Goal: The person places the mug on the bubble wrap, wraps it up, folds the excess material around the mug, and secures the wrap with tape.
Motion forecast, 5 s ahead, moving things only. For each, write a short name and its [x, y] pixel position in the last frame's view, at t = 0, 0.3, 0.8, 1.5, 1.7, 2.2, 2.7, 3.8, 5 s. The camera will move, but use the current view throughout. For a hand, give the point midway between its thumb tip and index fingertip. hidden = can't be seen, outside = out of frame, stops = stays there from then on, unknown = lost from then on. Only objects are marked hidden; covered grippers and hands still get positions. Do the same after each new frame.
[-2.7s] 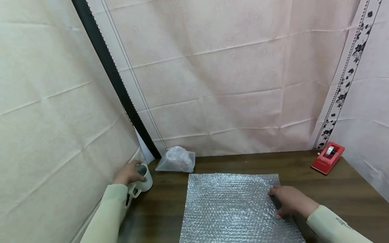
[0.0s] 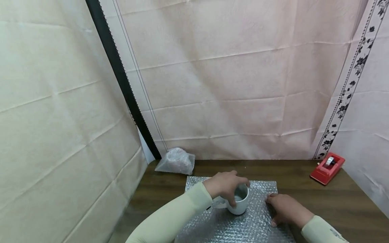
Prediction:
left hand: [241, 198] [242, 198] [240, 197] [237, 194] [234, 193] [232, 194] [232, 196] [230, 192] [228, 192]
right hand: [267, 213] [267, 213] [267, 212] [272, 189] [274, 188] [266, 182] [249, 181] [252, 178] [238, 190]

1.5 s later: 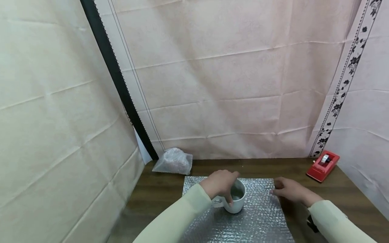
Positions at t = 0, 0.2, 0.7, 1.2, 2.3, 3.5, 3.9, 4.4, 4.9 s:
left hand: [235, 193] [232, 192] [230, 194] [230, 195] [228, 191] [226, 192] [226, 192] [232, 189] [215, 195]
right hand: [270, 188] [272, 186] [264, 180] [247, 179] [250, 177] [236, 189] [236, 183] [239, 184] [241, 184]

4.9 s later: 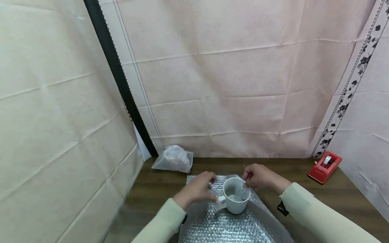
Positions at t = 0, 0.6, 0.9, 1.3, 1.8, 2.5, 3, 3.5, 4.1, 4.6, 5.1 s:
bubble wrap sheet: [232, 218] [230, 219] [230, 219] [234, 219] [242, 219] stops
left hand: [216, 195] [187, 227] [188, 225] [190, 218] [203, 197] [220, 187] [220, 188] [221, 187] [221, 187] [216, 181] [213, 178]
right hand: [243, 185] [243, 185] [243, 186] [243, 186] [243, 187] [244, 186] [240, 187] [241, 189] [238, 191] stops

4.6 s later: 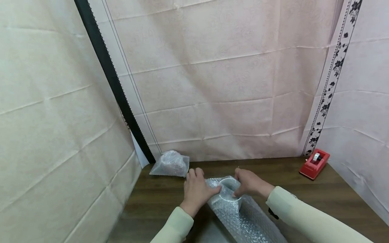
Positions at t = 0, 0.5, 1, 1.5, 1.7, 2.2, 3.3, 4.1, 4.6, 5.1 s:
bubble wrap sheet: [239, 213] [239, 214] [238, 214] [239, 215] [238, 215] [239, 216] [243, 215] [244, 214] [247, 213] [253, 210]
left hand: [211, 182] [208, 179] [214, 181] [216, 183] [218, 182] [221, 188] [223, 185] [225, 193] stops
right hand: [234, 190] [232, 190] [232, 190] [231, 190] [232, 189] [235, 170] [233, 183] [231, 182] [246, 189] [280, 212]

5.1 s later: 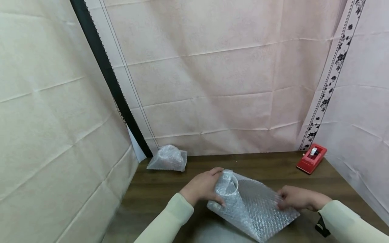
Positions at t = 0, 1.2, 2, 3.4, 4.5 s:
bubble wrap sheet: [250, 205] [234, 199] [232, 199] [248, 186] [260, 182]
left hand: [223, 188] [226, 187] [219, 190] [241, 187] [255, 184]
right hand: [277, 207] [226, 177] [222, 185] [245, 187] [263, 186]

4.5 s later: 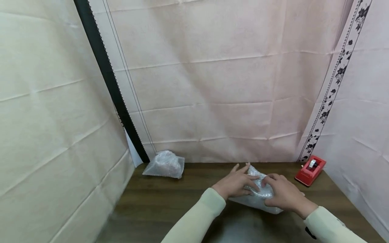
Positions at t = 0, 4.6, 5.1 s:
bubble wrap sheet: [259, 192] [300, 188] [300, 188]
left hand: [254, 194] [284, 187] [283, 186]

